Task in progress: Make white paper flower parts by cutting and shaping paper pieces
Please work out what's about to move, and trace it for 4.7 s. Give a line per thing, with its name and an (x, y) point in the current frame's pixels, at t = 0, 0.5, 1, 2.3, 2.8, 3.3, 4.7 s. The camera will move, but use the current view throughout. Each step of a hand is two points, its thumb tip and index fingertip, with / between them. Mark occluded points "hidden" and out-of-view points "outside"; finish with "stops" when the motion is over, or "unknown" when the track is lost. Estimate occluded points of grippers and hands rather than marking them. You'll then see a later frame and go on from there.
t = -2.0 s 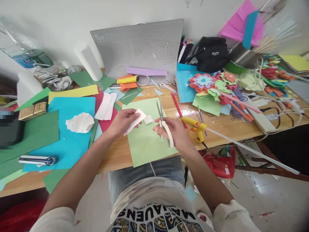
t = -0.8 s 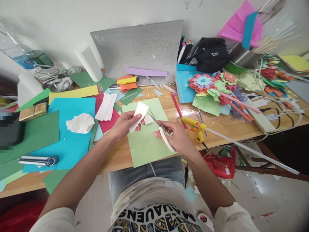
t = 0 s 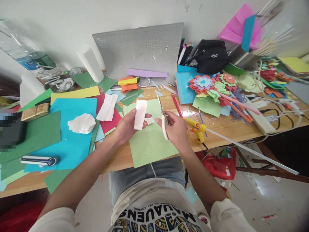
white paper strip: (140, 115) (139, 115) (144, 115) (141, 118) (139, 119) (143, 120) (139, 123)
left hand: (139, 111)/(145, 110) (141, 112)/(144, 113) (148, 117)/(149, 115) (141, 115)/(145, 115) (138, 116)/(137, 109) (138, 111)/(139, 105) (136, 111)/(137, 109)
right hand: (156, 119)/(159, 114) (163, 125)/(166, 122) (146, 115)/(149, 116) (146, 125)/(149, 122) (145, 128)/(143, 128) (145, 125)/(147, 129) (145, 129)/(148, 134)

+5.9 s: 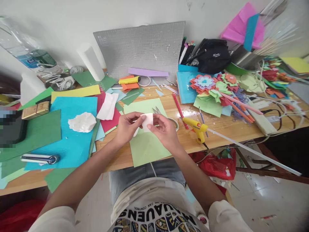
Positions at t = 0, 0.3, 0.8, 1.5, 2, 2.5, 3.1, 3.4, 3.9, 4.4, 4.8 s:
white paper strip: (147, 122) (146, 123) (145, 118) (132, 110) (136, 118) (140, 118) (140, 121) (137, 112) (130, 110) (136, 119) (135, 118)
small white paper square: (150, 120) (150, 120) (150, 120) (150, 120) (145, 115) (145, 116) (147, 121) (146, 126) (149, 122) (147, 120) (148, 119)
left hand: (146, 117)/(146, 119) (142, 112)/(138, 119) (139, 110)/(135, 112) (128, 107)/(129, 107) (139, 109)/(146, 117) (145, 114)/(147, 118) (145, 114)/(148, 117) (137, 112)/(138, 108) (132, 109)/(133, 104) (146, 117)/(144, 118) (143, 114)/(144, 118)
right hand: (147, 126)/(148, 118) (147, 124)/(149, 129) (150, 123)/(153, 124) (153, 115)/(149, 115) (149, 116)/(150, 113) (151, 118)/(150, 117) (154, 119)/(153, 120) (156, 124)/(151, 123) (150, 123)/(147, 127) (152, 114)/(148, 119) (147, 119)/(147, 121)

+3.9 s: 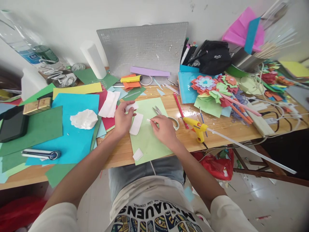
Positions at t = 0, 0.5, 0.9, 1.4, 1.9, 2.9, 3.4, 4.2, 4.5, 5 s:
white paper strip: (131, 108) (137, 117) (137, 116) (130, 105) (131, 108) (136, 111) (136, 113) (138, 114) (132, 106) (143, 111)
small white paper square: (150, 121) (148, 118) (149, 117) (149, 115) (148, 108) stops
small white paper square: (138, 155) (138, 155) (138, 155) (138, 155) (137, 154) (146, 111) (148, 111) (148, 111) (146, 105) hidden
left hand: (134, 107)/(135, 102) (147, 115)/(145, 116) (144, 112)/(145, 116) (132, 104)/(134, 102) (136, 109)/(137, 102) (143, 110)/(142, 110) (142, 111)/(141, 113) (142, 111)/(144, 113) (133, 106)/(135, 104) (144, 113)/(140, 108)
right hand: (151, 122)/(148, 126) (153, 113)/(150, 118) (149, 117)/(148, 119) (148, 112)/(148, 114) (140, 150)/(137, 145) (148, 108)/(148, 112) (152, 103)/(147, 109) (147, 112)/(147, 112) (148, 108)/(150, 107) (151, 111)/(150, 107)

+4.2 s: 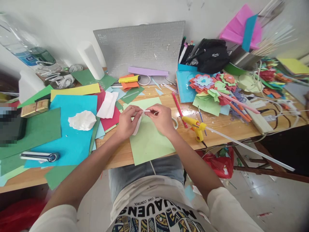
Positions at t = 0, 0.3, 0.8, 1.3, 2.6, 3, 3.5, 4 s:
white-handled scissors: (164, 119) (164, 119) (164, 119) (164, 119) (164, 119) (161, 119) (165, 119) (163, 132)
white paper strip: (137, 114) (130, 107) (141, 112) (141, 124) (134, 115) (135, 115) (135, 114) (141, 122)
left hand: (141, 111)/(143, 113) (131, 106)/(133, 104) (142, 113)/(138, 108) (149, 120)/(146, 119) (139, 113)/(138, 113) (139, 112)/(139, 112) (139, 112)/(140, 111) (147, 119)/(146, 121)
right hand: (146, 112)/(146, 112) (147, 108)/(149, 107) (149, 111)/(148, 107) (149, 118)/(150, 112) (149, 102)/(149, 107) (168, 126)/(166, 121) (165, 130)/(168, 119) (156, 142)/(157, 137)

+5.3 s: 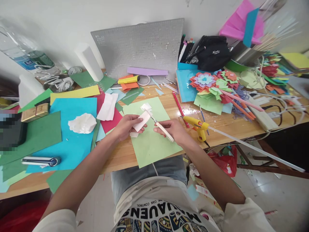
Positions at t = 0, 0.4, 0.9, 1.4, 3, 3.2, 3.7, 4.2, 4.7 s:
white-handled scissors: (159, 126) (162, 124) (159, 131) (157, 131) (155, 132) (156, 132) (155, 132) (165, 114) (167, 113)
left hand: (146, 119)/(146, 122) (144, 117)/(144, 119) (146, 118)/(147, 122) (148, 119)/(147, 122) (147, 118)/(142, 114) (147, 118)/(142, 113) (145, 119)/(140, 113) (138, 112)/(136, 113) (144, 113)/(144, 114)
right hand: (153, 131)/(154, 130) (155, 126)/(159, 131) (151, 137)/(155, 135) (151, 136)/(155, 137) (148, 136)/(153, 138) (149, 136)/(152, 138) (150, 136)/(155, 139) (167, 118)/(169, 115) (154, 114)/(157, 110)

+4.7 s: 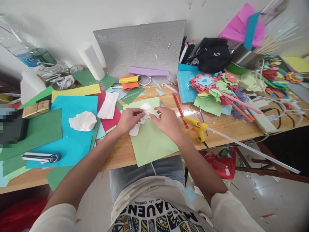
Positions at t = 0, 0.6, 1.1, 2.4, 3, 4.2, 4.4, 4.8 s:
white paper strip: (135, 129) (136, 122) (133, 121) (147, 123) (143, 125) stops
left hand: (144, 113)/(144, 114) (135, 130)/(135, 123) (127, 130)/(132, 126) (146, 115)/(155, 118) (148, 120)/(147, 111) (144, 116)/(150, 119) (145, 118)/(150, 121) (147, 121)/(150, 128)
right hand: (154, 114)/(157, 110) (146, 110)/(146, 108) (144, 112)/(144, 114) (154, 114)/(154, 113) (146, 120)/(147, 119) (149, 112)/(146, 119) (150, 114)/(147, 114) (149, 117)/(147, 117)

